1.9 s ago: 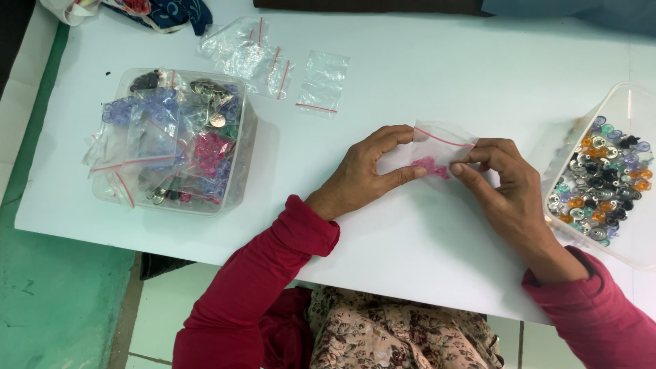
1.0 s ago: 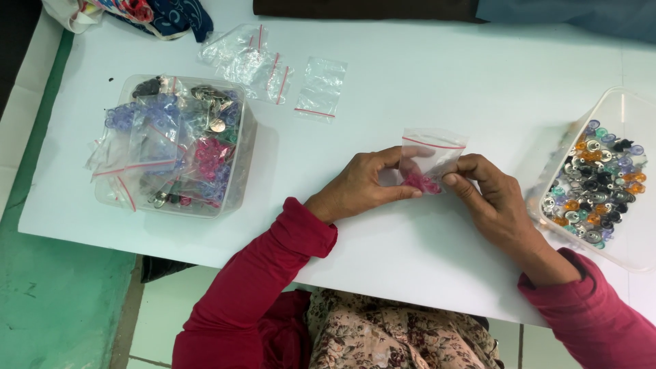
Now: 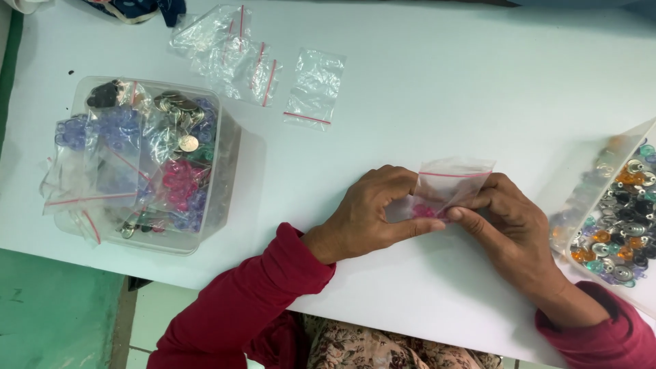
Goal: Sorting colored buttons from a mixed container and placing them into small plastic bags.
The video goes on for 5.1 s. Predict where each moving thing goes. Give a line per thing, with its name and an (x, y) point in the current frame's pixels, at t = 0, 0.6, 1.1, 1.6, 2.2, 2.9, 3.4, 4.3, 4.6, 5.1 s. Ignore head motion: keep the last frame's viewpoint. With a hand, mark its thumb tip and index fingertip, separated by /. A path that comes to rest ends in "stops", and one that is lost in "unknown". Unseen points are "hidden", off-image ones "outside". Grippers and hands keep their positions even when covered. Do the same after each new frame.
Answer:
small zip bag of pink buttons: (447, 191) (455, 198) (462, 193) (455, 190) (451, 193) (458, 204) (470, 207) (459, 223) (450, 195) (465, 204)
left hand: (440, 227)/(441, 199) (428, 207)/(418, 202) (437, 218)/(429, 211) (434, 212)/(423, 204) (436, 214)/(420, 213) (439, 221)/(427, 222) (441, 227)/(434, 222) (458, 246)/(448, 233) (442, 220)/(435, 214) (439, 214)/(431, 212)
right hand: (456, 214)/(456, 213) (455, 219)/(458, 210) (450, 221)/(446, 213) (460, 204)/(459, 208) (452, 216)/(446, 207) (452, 223)/(452, 206) (483, 219)/(490, 206) (455, 226)/(454, 212) (462, 216)/(458, 206) (439, 223)/(443, 215)

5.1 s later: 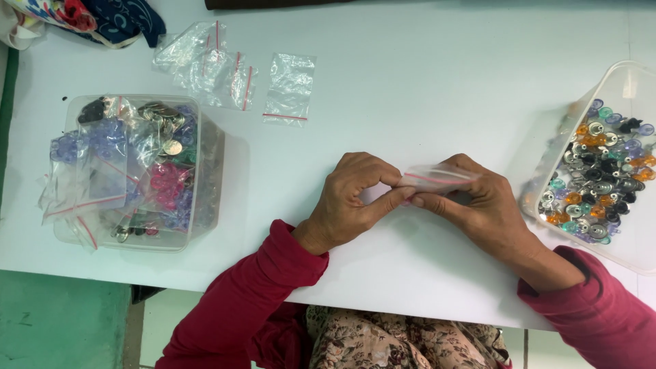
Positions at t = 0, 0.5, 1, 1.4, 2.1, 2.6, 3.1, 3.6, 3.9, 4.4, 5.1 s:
small zip bag of pink buttons: (435, 180) (423, 179) (423, 173) (426, 183) (431, 186) (428, 185) (425, 175) (421, 182) (412, 192) (415, 197) (420, 198)
left hand: (411, 191)/(403, 191) (410, 191)/(398, 191) (411, 193)/(402, 187) (415, 198)/(405, 193) (411, 197)/(405, 197) (408, 193)/(400, 191) (405, 191)/(394, 186) (409, 196)/(405, 172) (406, 193)/(400, 192) (416, 204)/(408, 199) (418, 208)/(412, 206)
right hand: (414, 202)/(417, 194) (420, 202)/(424, 197) (438, 188)/(440, 177) (430, 197)/(428, 184) (416, 203)/(410, 187) (412, 208)/(403, 190) (445, 187)/(448, 179) (440, 196)/(444, 186) (429, 209)/(427, 188) (441, 202)/(441, 190) (418, 215)/(417, 197)

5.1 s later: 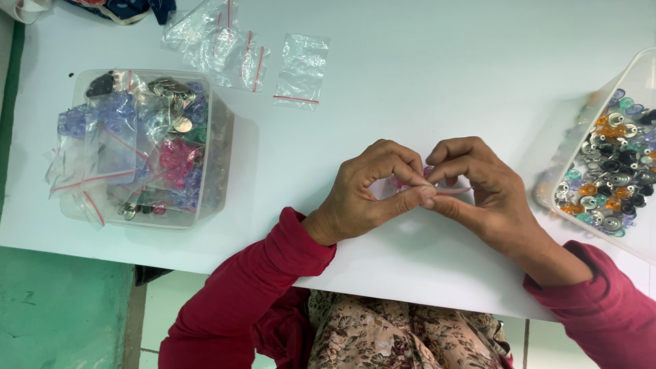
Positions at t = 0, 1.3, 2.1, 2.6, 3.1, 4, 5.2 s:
small zip bag of pink buttons: (430, 184) (433, 175) (415, 170) (413, 164) (307, 146) (93, 195) hidden
left hand: (429, 194)/(423, 191) (425, 186)/(420, 174) (410, 170)/(402, 165) (397, 162)/(397, 155) (110, 220)/(69, 188) outside (557, 218)/(565, 184)
right hand: (427, 202)/(427, 184) (412, 203)/(409, 195) (410, 198)/(399, 192) (434, 179)/(426, 171) (329, 163)/(324, 128) (166, 204)/(122, 180) (630, 160)/(619, 180)

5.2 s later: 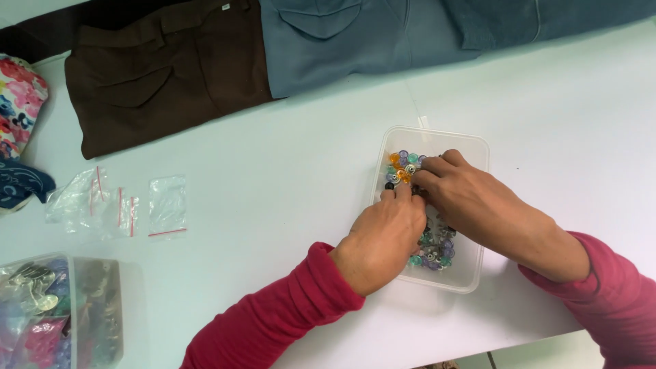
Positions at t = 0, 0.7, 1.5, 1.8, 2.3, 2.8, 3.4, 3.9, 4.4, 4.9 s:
left hand: (417, 242)/(405, 215) (399, 212)/(405, 190) (388, 217)/(408, 223) (391, 203)/(404, 203) (397, 223)/(407, 206) (385, 245)/(401, 232) (384, 195)/(410, 189) (405, 179)/(424, 176) (396, 204)/(405, 216) (400, 203)/(408, 216)
right hand: (432, 185)/(433, 203) (447, 238)/(418, 176) (428, 206)/(412, 191) (437, 196)/(415, 172) (436, 258)/(416, 194) (430, 239)/(428, 227) (439, 189)/(423, 177) (440, 170)/(433, 157) (447, 209)/(448, 206) (447, 210)/(458, 213)

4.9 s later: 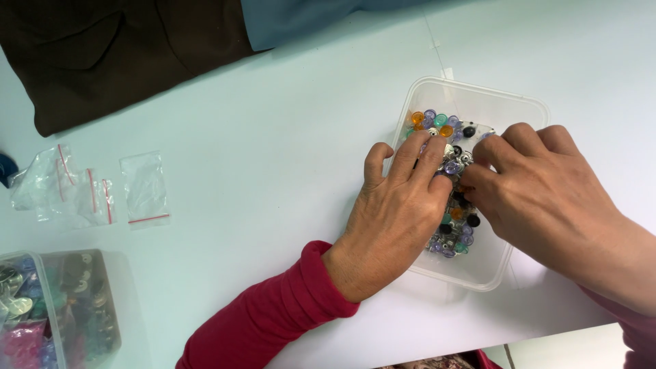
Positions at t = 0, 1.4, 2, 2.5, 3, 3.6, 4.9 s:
orange button: (464, 190) (301, 215) stops
orange button: hidden hidden hidden hidden hidden (445, 158) (305, 213)
left hand: (415, 184)/(425, 202) (305, 223)/(295, 212) (273, 252)/(265, 233) (419, 177)/(424, 198) (413, 176)/(421, 184) (417, 170)/(423, 185) (283, 226)/(281, 221)
right hand: (471, 187)/(484, 190) (310, 221)/(308, 214) (294, 272)/(274, 256) (456, 190)/(466, 188) (449, 178)/(461, 183) (456, 166)/(438, 155) (319, 229)/(313, 221)

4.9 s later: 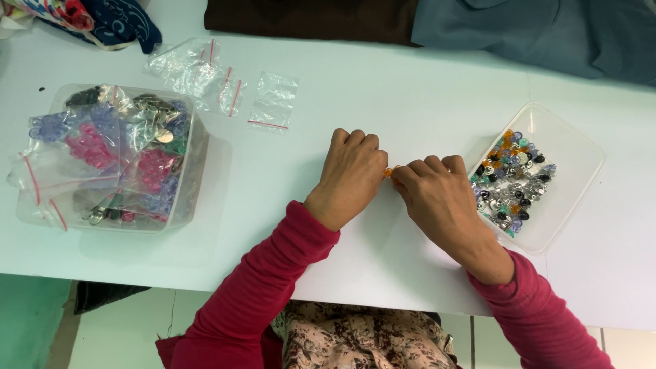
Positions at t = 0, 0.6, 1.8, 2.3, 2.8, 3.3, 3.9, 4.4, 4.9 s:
orange button: hidden hidden hidden (487, 190) (379, 186) (379, 186) (379, 186) (379, 186) hidden
orange button: hidden hidden hidden (489, 178) hidden hidden (387, 185) hidden hidden
orange button: hidden hidden hidden hidden hidden hidden hidden (499, 142) (446, 170)
orange button: hidden hidden hidden hidden hidden hidden hidden (507, 153) (473, 178)
left hand: (375, 176)/(376, 170) (449, 175)/(453, 169) (471, 214)/(485, 229) (482, 197)/(482, 180) (378, 188)/(375, 183) (420, 180)/(418, 173) (485, 159)/(485, 159) (481, 158)/(482, 159) (444, 176)/(452, 165)
right hand: (404, 188)/(401, 180) (487, 186)/(492, 182) (515, 184)/(515, 186) (496, 183)/(497, 172) (393, 188)/(396, 186) (447, 191)/(454, 182) (496, 181)/(502, 179) (504, 178)/(500, 171) (477, 185)/(476, 173)

